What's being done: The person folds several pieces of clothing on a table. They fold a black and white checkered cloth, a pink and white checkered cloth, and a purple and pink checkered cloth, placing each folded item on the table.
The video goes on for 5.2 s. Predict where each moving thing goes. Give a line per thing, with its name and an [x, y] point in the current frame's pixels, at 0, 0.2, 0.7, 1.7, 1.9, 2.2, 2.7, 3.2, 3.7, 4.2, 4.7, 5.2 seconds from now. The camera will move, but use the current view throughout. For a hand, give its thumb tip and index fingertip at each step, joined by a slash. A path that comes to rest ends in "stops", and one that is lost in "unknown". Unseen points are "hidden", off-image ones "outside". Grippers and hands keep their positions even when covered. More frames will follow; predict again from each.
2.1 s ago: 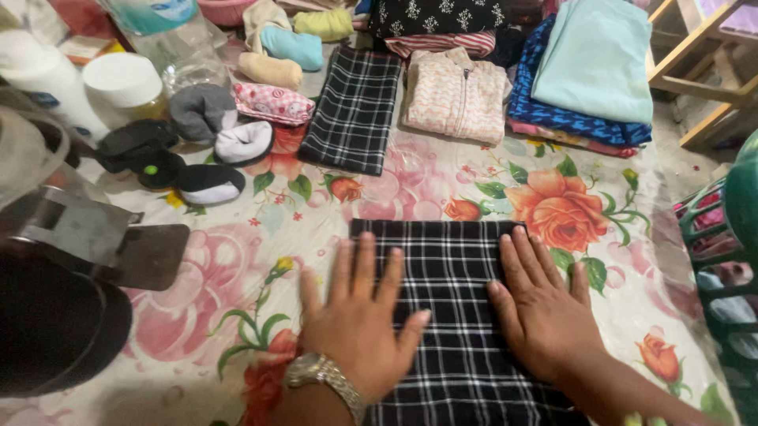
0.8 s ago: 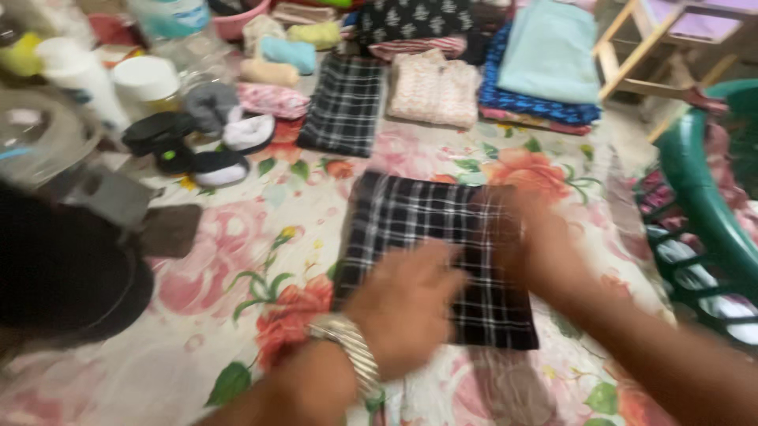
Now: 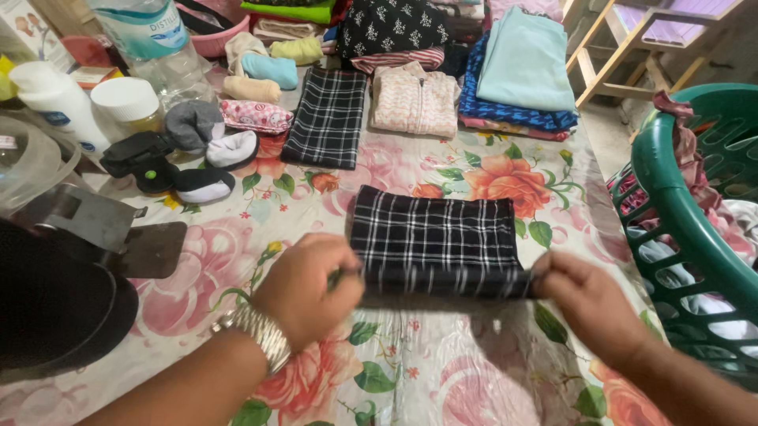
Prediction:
black and white checkered cloth: [435, 246] [447, 227] [443, 224] [435, 212] [427, 219] [428, 219] [438, 225] [357, 79] [326, 85] [328, 95] [328, 100] [324, 88]
left hand: [355, 279]/[351, 273] [363, 199]/[355, 207] [375, 205]/[364, 218] [433, 217]/[429, 186] [420, 238]/[415, 199] [399, 234]/[381, 185] [402, 226]/[389, 207] [331, 102]/[329, 103] [317, 104]/[313, 115] [310, 132]/[310, 132] [313, 121]/[303, 121] [344, 133]/[340, 119]
right hand: [537, 284]/[528, 280] [535, 208]/[530, 204] [501, 204]/[504, 207] [445, 219]/[436, 201] [440, 240]/[439, 197] [457, 237]/[469, 185] [492, 237]/[510, 227] [425, 58]/[416, 40] [351, 110]/[358, 109] [350, 136]/[352, 123] [351, 133]/[359, 111] [363, 143]/[362, 130]

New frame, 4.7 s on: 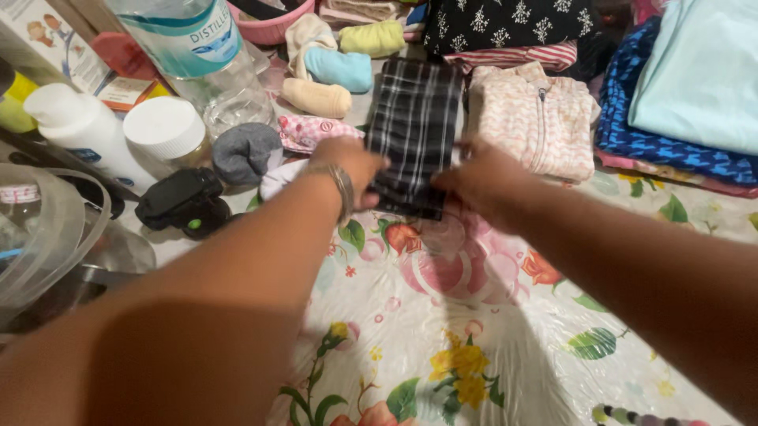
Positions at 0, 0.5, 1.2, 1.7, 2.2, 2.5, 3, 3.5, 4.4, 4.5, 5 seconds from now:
left hand: [390, 154]/[376, 147] [433, 182]/[426, 157] [577, 268]/[562, 190] [753, 392]/[724, 329] outside outside [464, 328]/[417, 291] outside [694, 277]/[697, 285] [757, 259]/[722, 282] [739, 246]/[700, 285]
right hand: [439, 174]/[450, 139] [454, 191]/[455, 171] [676, 269]/[675, 249] outside outside outside [733, 332]/[717, 333] outside outside/[709, 303] outside outside

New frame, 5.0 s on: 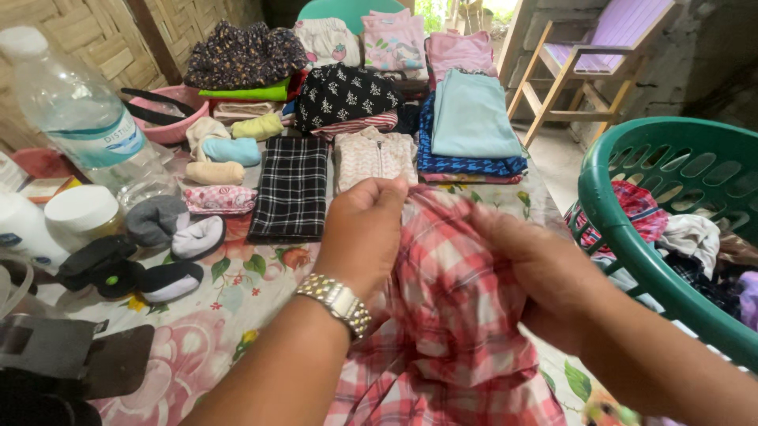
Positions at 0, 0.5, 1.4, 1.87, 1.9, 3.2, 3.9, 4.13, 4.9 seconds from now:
pink and white checkered cloth: [448, 319] [448, 316] [441, 322] [445, 334] [447, 331] [418, 302] [457, 292] [451, 263] [443, 270]
left hand: [406, 177]/[414, 204] [438, 189]/[423, 233] [411, 204]/[375, 252] [434, 253]/[433, 268] [435, 253]/[435, 264] [179, 203]/[181, 215] [243, 286]/[245, 291] [191, 221]/[204, 221] [173, 205]/[179, 219]
right hand: [476, 211]/[445, 218] [474, 192]/[458, 196] [511, 202]/[478, 225] [504, 210]/[477, 238] [500, 206]/[470, 235] [560, 223]/[543, 242] [650, 134]/[622, 153] [639, 101]/[604, 118] [654, 119]/[617, 141]

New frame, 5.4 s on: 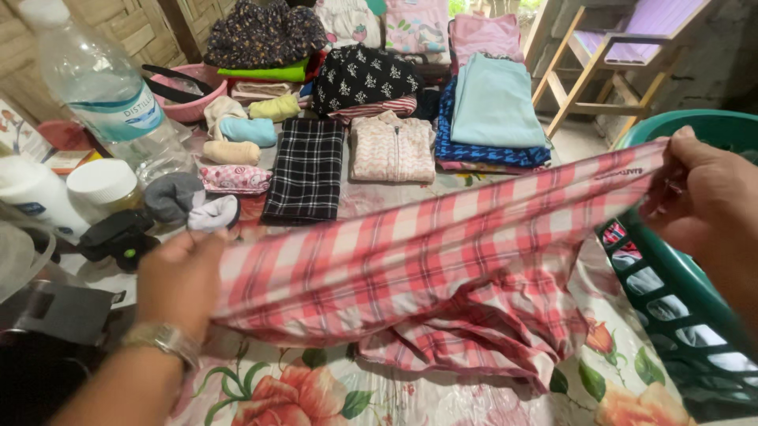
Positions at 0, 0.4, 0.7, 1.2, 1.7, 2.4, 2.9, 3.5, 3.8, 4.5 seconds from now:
pink and white checkered cloth: [456, 272] [442, 263] [446, 279] [460, 313] [461, 290] [440, 284] [512, 312] [478, 296] [462, 300] [502, 284]
left hand: [223, 233]/[230, 242] [206, 170]/[220, 163] [311, 181]/[314, 187] [456, 173]/[438, 169] [433, 166]/[438, 171] [289, 141]/[297, 139] [314, 181]/[321, 187] [321, 185]/[320, 182] [356, 164]/[354, 155] [467, 221]/[438, 217]
right hand: [683, 124]/[670, 141] [669, 132]/[656, 150] [558, 174]/[532, 190] [477, 173]/[421, 173] [488, 205]/[473, 176] [458, 237]/[448, 242] [474, 241]/[481, 260] [501, 196]/[527, 225] [492, 214]/[505, 198] [511, 103]/[494, 121]

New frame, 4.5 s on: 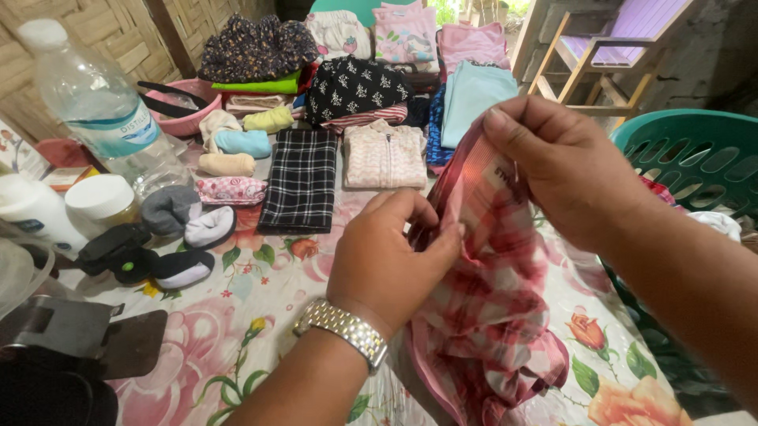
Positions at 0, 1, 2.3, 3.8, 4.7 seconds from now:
pink and white checkered cloth: [491, 290] [444, 251] [403, 271] [412, 305] [406, 334]
left hand: [456, 230]/[429, 227] [262, 256]/[269, 276] [237, 216]/[238, 208] [253, 369]/[252, 374] [253, 318]/[234, 345]
right hand: [495, 117]/[480, 135] [619, 105]/[612, 115] [572, 176]/[566, 185] [577, 330]/[574, 342] [558, 302]/[574, 310]

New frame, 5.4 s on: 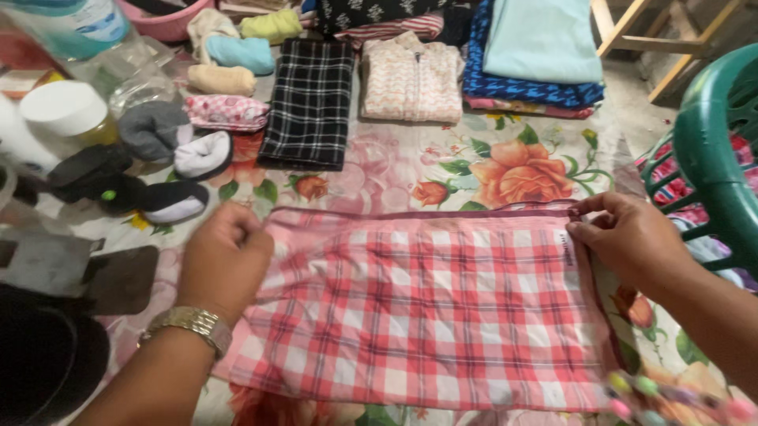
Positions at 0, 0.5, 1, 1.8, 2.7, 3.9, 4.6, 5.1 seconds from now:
pink and white checkered cloth: [417, 308] [418, 303] [412, 299] [415, 298] [441, 274] [428, 294] [430, 282] [430, 282]
left hand: [267, 234]/[263, 228] [279, 200]/[273, 206] [257, 207]/[248, 212] [253, 208]/[249, 196] [322, 259]/[281, 207] [233, 350]/[222, 342] [363, 276]/[335, 221] [435, 300]/[425, 240]
right hand: [571, 229]/[580, 218] [574, 200]/[576, 213] [559, 213]/[575, 209] [561, 216]/[578, 206] [504, 264]/[554, 200] [329, 277]/[300, 193] [488, 314]/[517, 243] [441, 299]/[453, 245]

